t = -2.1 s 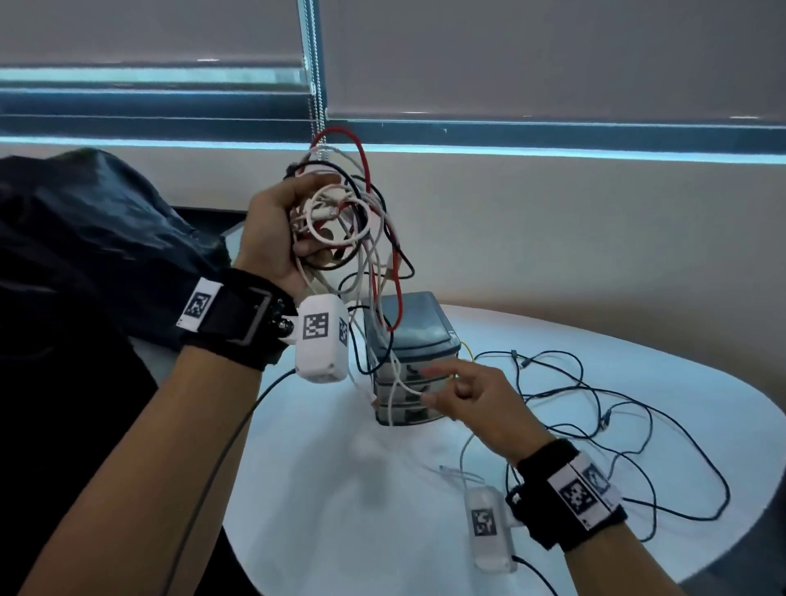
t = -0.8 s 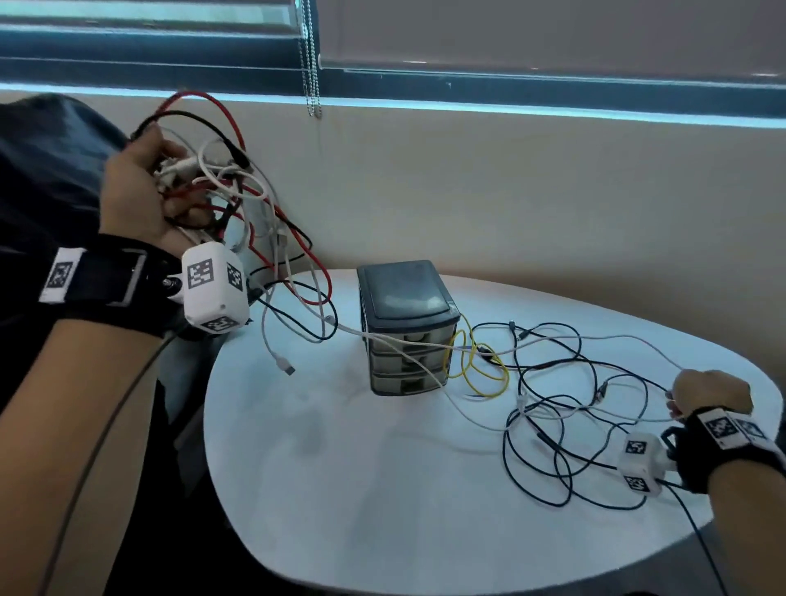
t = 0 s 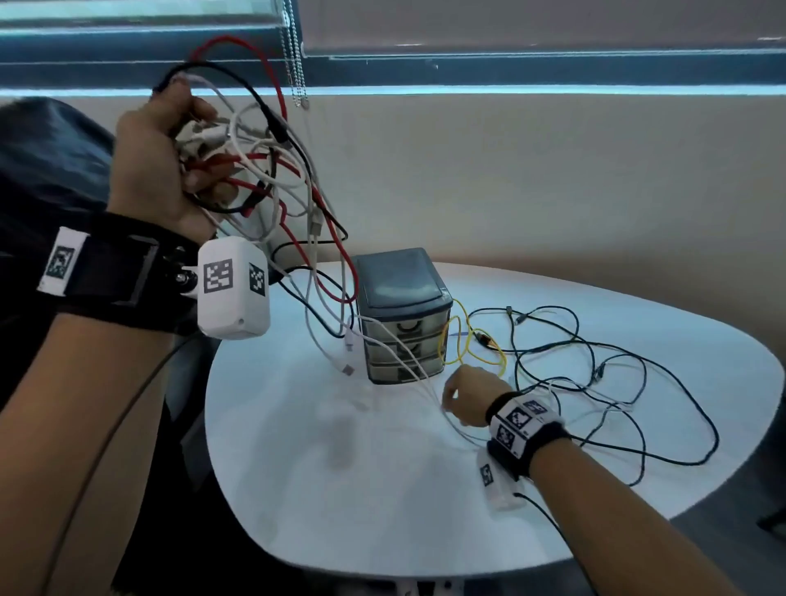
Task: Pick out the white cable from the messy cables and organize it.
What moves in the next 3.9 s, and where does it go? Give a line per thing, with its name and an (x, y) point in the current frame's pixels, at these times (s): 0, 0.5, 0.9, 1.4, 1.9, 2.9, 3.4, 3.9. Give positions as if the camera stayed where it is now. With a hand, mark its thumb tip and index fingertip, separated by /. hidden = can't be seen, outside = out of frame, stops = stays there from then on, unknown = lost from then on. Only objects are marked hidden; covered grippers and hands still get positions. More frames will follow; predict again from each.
tangled bundle of cables: (260, 184) (264, 188) (235, 214) (287, 206) (336, 220) (334, 169) (291, 192) (271, 197)
red cable: (282, 172) (286, 181) (260, 201) (312, 192) (360, 213) (358, 170) (309, 192) (292, 196)
long white cable: (411, 366) (367, 346) (404, 344) (505, 278) (461, 305) (428, 336) (479, 299) (515, 308)
black USB cable: (289, 197) (286, 207) (251, 216) (312, 198) (342, 226) (352, 190) (310, 206) (322, 221)
left hand: (186, 82)/(203, 122) (188, 90)/(201, 126) (153, 132)/(165, 161) (212, 130)/(221, 158) (277, 141)/(290, 172) (262, 56)/(271, 90) (184, 70)/(188, 101) (143, 83)/(149, 119)
right hand: (448, 401)/(452, 405) (385, 350)/(378, 361) (437, 317)/(435, 337) (580, 275)/(568, 283) (520, 265)/(505, 273) (420, 354)/(419, 347) (516, 326)/(505, 343) (581, 346)/(570, 356)

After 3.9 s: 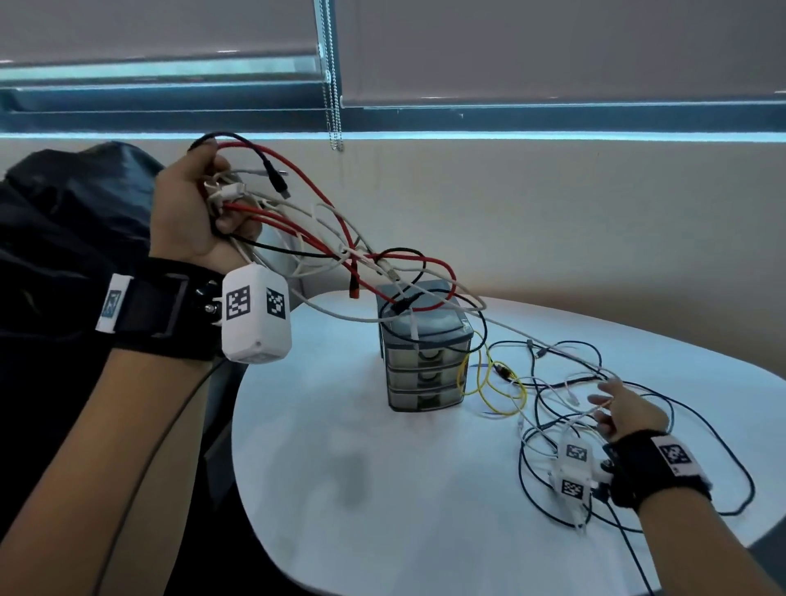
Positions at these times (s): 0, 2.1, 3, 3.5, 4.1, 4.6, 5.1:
tangled bundle of cables: (313, 234) hidden hidden hidden (387, 321) (363, 457) (363, 449)
red cable: (332, 234) hidden hidden hidden (394, 330) (363, 457) (375, 453)
long white cable: (534, 342) hidden (564, 404) stops
black USB cable: (356, 256) hidden hidden hidden (432, 385) (410, 446) (465, 447)
white cable: hidden hidden hidden hidden (393, 482) (408, 483) (429, 477)
thin white cable: hidden hidden hidden hidden (411, 288) (324, 429) (330, 421)

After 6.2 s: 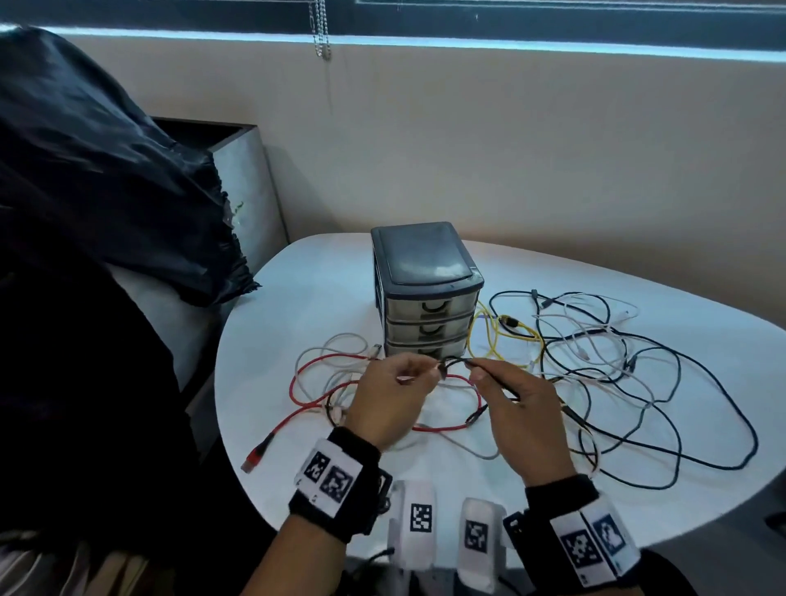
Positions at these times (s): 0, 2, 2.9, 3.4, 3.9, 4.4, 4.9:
red cable: (325, 393) hidden hidden hidden (477, 455) stops
black USB cable: (461, 364) hidden hidden hidden hidden (635, 413) (635, 413)
white cable: (461, 442) hidden hidden hidden hidden (446, 302) (545, 212)
thin white cable: (332, 366) hidden (419, 473) stops

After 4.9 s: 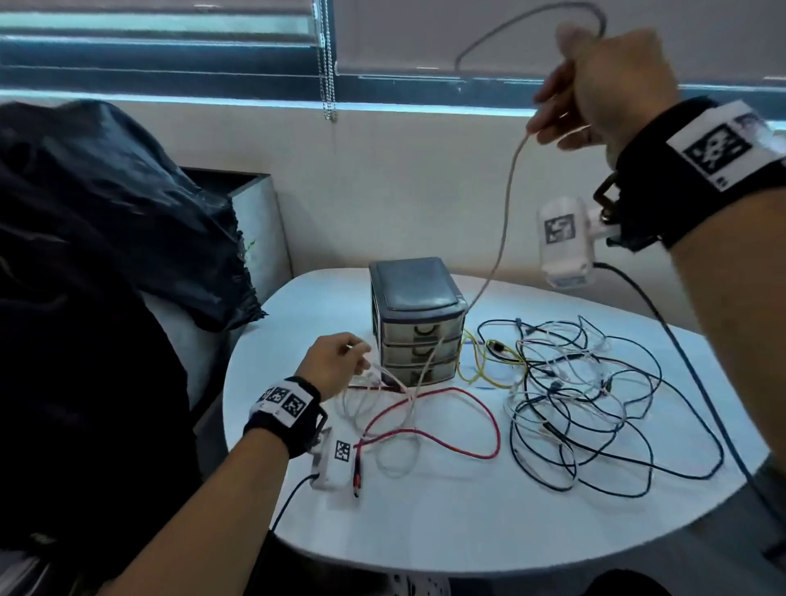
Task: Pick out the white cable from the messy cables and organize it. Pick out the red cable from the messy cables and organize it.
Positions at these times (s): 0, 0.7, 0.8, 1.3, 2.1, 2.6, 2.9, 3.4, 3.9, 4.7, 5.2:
red cable: (430, 424) (430, 424) (430, 424) (430, 424) (430, 424) (430, 424) (430, 424) (430, 424) (358, 455) (436, 450) (436, 438)
white cable: (501, 246) (509, 296) (468, 300) (476, 218) (427, 197) (567, 315) (576, 354) (574, 365) stops
thin white cable: (387, 436) (387, 436) (387, 436) (387, 436) (387, 436) (387, 436) (387, 436) (387, 436) (375, 408) (515, 266) (540, 297)
left hand: (367, 346)/(371, 353) (415, 319)/(420, 336) (408, 278)/(418, 293) (455, 163)/(476, 195) (321, 162)/(344, 180) (391, 321)/(398, 331) (398, 375)/(394, 384) (394, 423)/(390, 421) (379, 491)/(382, 486) (413, 474)/(399, 479) unknown
right hand: (563, 33)/(539, 97) (564, 226)/(524, 228) (526, 308)/(494, 300) (426, 288)/(431, 301) (435, 231)/(432, 201) (578, 272)/(567, 287) (599, 338)/(579, 321) (472, 354)/(468, 350) (389, 447)/(387, 437) (595, 155)/(595, 166) unknown

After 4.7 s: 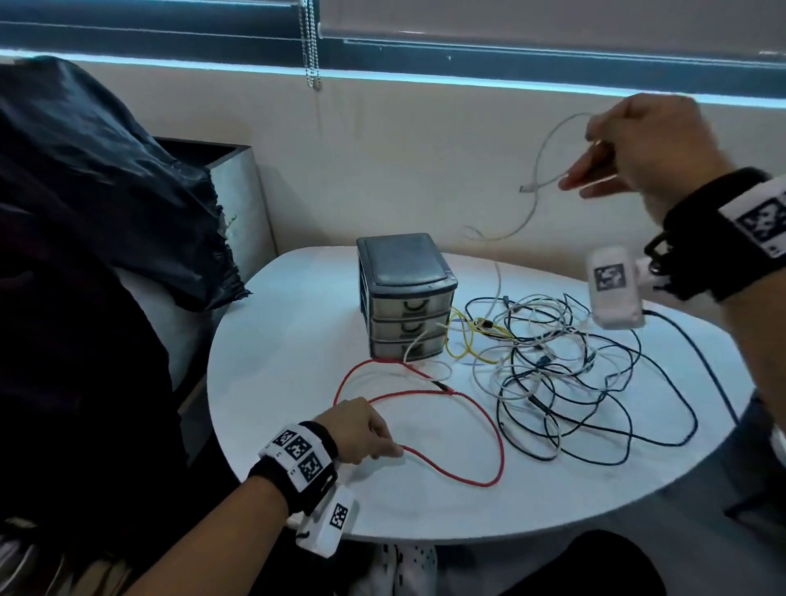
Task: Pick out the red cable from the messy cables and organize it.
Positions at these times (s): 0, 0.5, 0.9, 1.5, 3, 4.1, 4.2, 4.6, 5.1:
red cable: (430, 418) (433, 404) (436, 389) (442, 356) (375, 385) (414, 356) (425, 326) (371, 284) (409, 357)
thin white cable: (510, 234) (531, 260) (551, 285) (585, 328) stops

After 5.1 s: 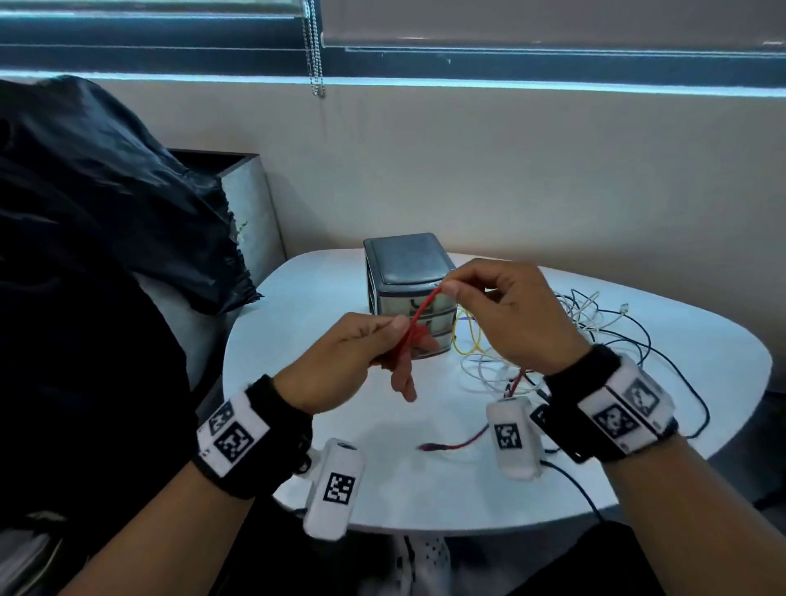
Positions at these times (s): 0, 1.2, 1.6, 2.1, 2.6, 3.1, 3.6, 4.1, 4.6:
red cable: (411, 334) (355, 277) (367, 278) (370, 302) (377, 303) (440, 335) (364, 325) (418, 340) (409, 341)
left hand: (404, 320)/(416, 358) (338, 232)/(374, 246) (363, 257)/(377, 268) (372, 290)/(377, 304) (380, 294)/(380, 311) (429, 339)/(441, 370) (358, 300)/(384, 303) (414, 317)/(440, 355) (395, 302)/(405, 338)
right hand: (446, 282)/(439, 291) (441, 354)/(427, 374) (458, 346)/(460, 363) (460, 349)/(466, 357) (482, 345)/(474, 350) (472, 281)/(466, 285) (389, 412)/(384, 429) (440, 309)/(442, 323) (437, 342)/(421, 332)

